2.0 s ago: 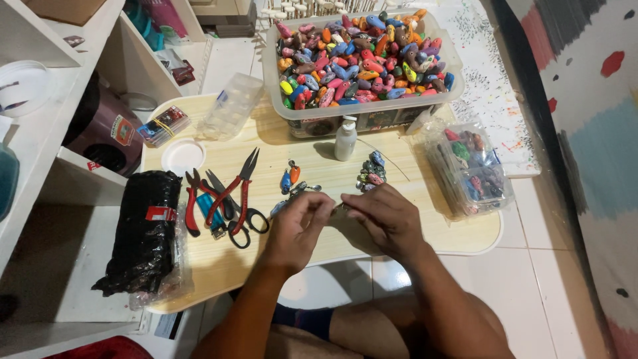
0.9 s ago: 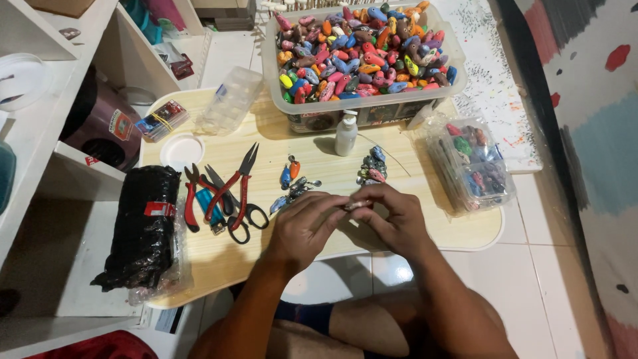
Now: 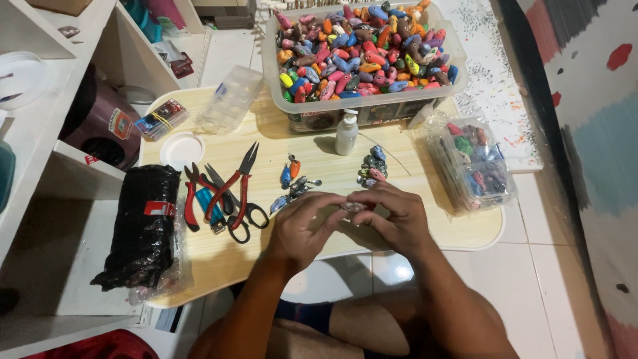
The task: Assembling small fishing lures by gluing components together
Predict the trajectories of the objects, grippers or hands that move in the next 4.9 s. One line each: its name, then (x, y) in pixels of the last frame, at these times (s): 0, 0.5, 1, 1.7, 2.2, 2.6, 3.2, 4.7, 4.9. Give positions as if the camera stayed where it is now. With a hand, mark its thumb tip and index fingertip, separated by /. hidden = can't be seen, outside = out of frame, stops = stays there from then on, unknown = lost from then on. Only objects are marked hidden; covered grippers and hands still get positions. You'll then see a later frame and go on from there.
left hand: (342, 214)/(342, 199) (342, 209)/(340, 197) (342, 210)/(342, 200) (340, 211)/(340, 201) (337, 209)/(337, 197) (343, 211)/(337, 196) (339, 209)/(340, 201) (316, 195)/(301, 169) (315, 194)/(298, 167)
right hand: (351, 220)/(352, 200) (352, 209)/(356, 193) (352, 206)/(349, 195) (351, 207)/(348, 194) (353, 208)/(352, 195) (353, 205)/(351, 192) (353, 204)/(350, 191) (363, 174)/(360, 158) (343, 146)/(343, 129)

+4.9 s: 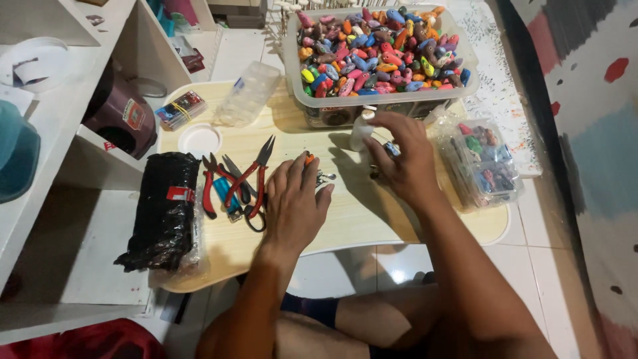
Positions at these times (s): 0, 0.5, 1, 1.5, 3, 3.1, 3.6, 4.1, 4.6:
white glue bottle: (362, 130) (375, 155) (369, 157) (354, 143) (351, 143) (351, 141) (354, 136) (357, 131) (360, 131)
orange lure: (309, 159) (317, 166) (326, 174) (329, 180) stops
left hand: (333, 186)/(316, 159) (325, 180)/(322, 158) (332, 178)/(328, 161) (338, 184)/(328, 174) (338, 182)/(322, 181) (337, 183)/(322, 182) (338, 182)/(320, 184) (334, 179)/(314, 181) (339, 186)/(316, 186)
right hand: (365, 140)/(367, 123) (403, 135)/(406, 121) (387, 148)/(395, 130) (354, 137)/(356, 128) (354, 133)/(349, 123) (353, 133)/(351, 120) (355, 126)/(351, 116) (360, 120)/(356, 113) (374, 128)/(380, 114)

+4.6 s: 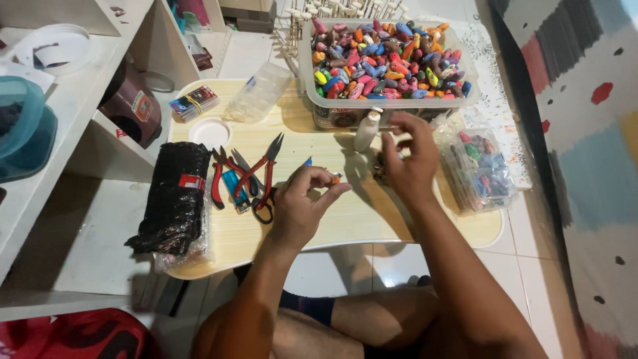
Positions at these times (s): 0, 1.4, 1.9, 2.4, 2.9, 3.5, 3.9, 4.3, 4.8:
orange lure: (334, 182) hidden (363, 200) (360, 200) (361, 201) stops
left hand: (350, 184)/(327, 183) (360, 208)/(354, 184) (358, 206)/(353, 182) (357, 207)/(350, 182) (358, 203)/(350, 180) (359, 204)/(350, 182) (360, 204)/(351, 182) (358, 204)/(351, 183) (352, 202)/(359, 200)
right hand: (385, 132)/(392, 119) (365, 208)/(361, 207) (366, 208)/(371, 202) (362, 206)/(359, 191) (361, 210)/(362, 200) (360, 210)/(363, 201) (360, 212)/(366, 200) (361, 209)/(360, 200) (363, 211)/(358, 202)

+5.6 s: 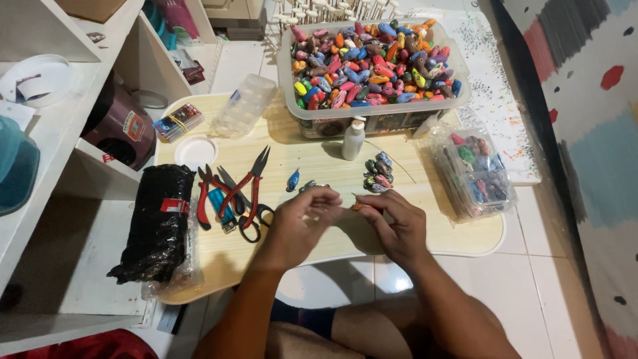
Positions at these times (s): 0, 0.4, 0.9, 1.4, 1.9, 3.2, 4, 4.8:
orange lure: (356, 207) (352, 210) (350, 208) (349, 208) (406, 167) (390, 168) stops
black speckled lure: hidden hidden hidden hidden hidden (305, 187) (336, 211) (340, 213)
left hand: (339, 211)/(339, 198) (344, 216)/(345, 191) (344, 214)/(346, 197) (341, 214)/(342, 196) (316, 197)/(312, 180) (303, 189)/(303, 179) (342, 218)/(335, 195) (345, 219)/(338, 197)
right hand: (362, 209)/(357, 198) (357, 213)/(354, 208) (363, 211)/(363, 208) (354, 213)/(355, 203) (410, 174)/(418, 163) (404, 180)/(403, 161) (348, 221)/(344, 213) (348, 223)/(347, 215)

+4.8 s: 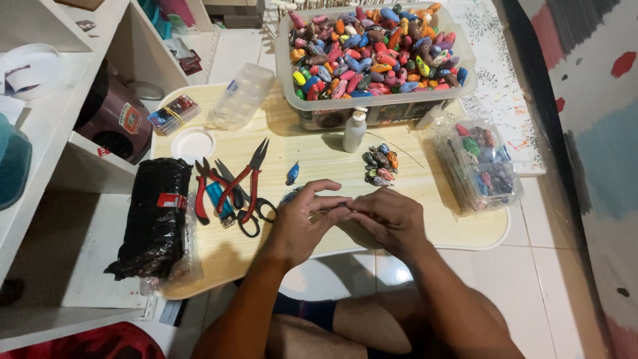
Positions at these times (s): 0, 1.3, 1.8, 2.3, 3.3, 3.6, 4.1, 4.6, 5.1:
left hand: (347, 212)/(340, 189) (344, 209)/(337, 189) (343, 209)/(336, 188) (334, 204)/(346, 195) (338, 209)/(346, 207) (338, 208)/(347, 208) (335, 204)/(342, 206) (335, 208)/(335, 209) (337, 206)/(329, 201)
right hand: (350, 215)/(349, 207) (346, 215)/(347, 198) (347, 213)/(346, 206) (357, 207)/(365, 196) (349, 216)/(347, 202) (350, 217)/(353, 206) (354, 207)/(350, 202) (351, 212)/(343, 202) (351, 211)/(355, 197)

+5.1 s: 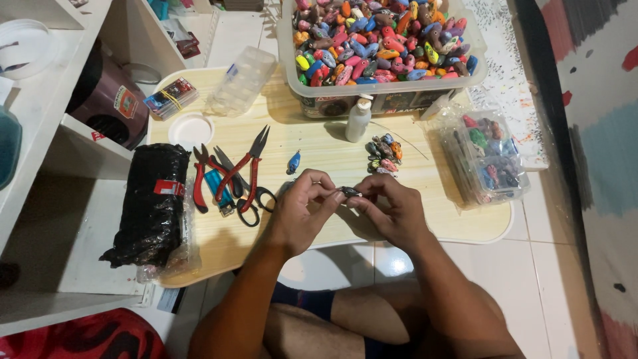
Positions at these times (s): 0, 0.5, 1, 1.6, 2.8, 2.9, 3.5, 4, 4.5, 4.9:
black speckled lure: (350, 191) (350, 189) (354, 193) (355, 192) (400, 150) (396, 151) hidden hidden hidden hidden
grey-green lure: (310, 177) (310, 177) (310, 177) (310, 177) (310, 177) (310, 177) (339, 187) (345, 192) stops
left hand: (338, 196)/(330, 191) (337, 194)/(329, 193) (344, 200)/(349, 183) (344, 200)/(347, 184) (295, 169)/(300, 150) (303, 174)/(305, 155) (343, 197)/(335, 182) (342, 199)/(345, 186) stops
right hand: (352, 201)/(357, 186) (358, 196)/(358, 185) (359, 200)/(362, 189) (359, 201)/(361, 184) (406, 159)/(407, 148) (402, 161)/(403, 149) (347, 197)/(341, 182) (357, 195)/(354, 186) (357, 198)/(357, 188) (354, 203)/(357, 193)

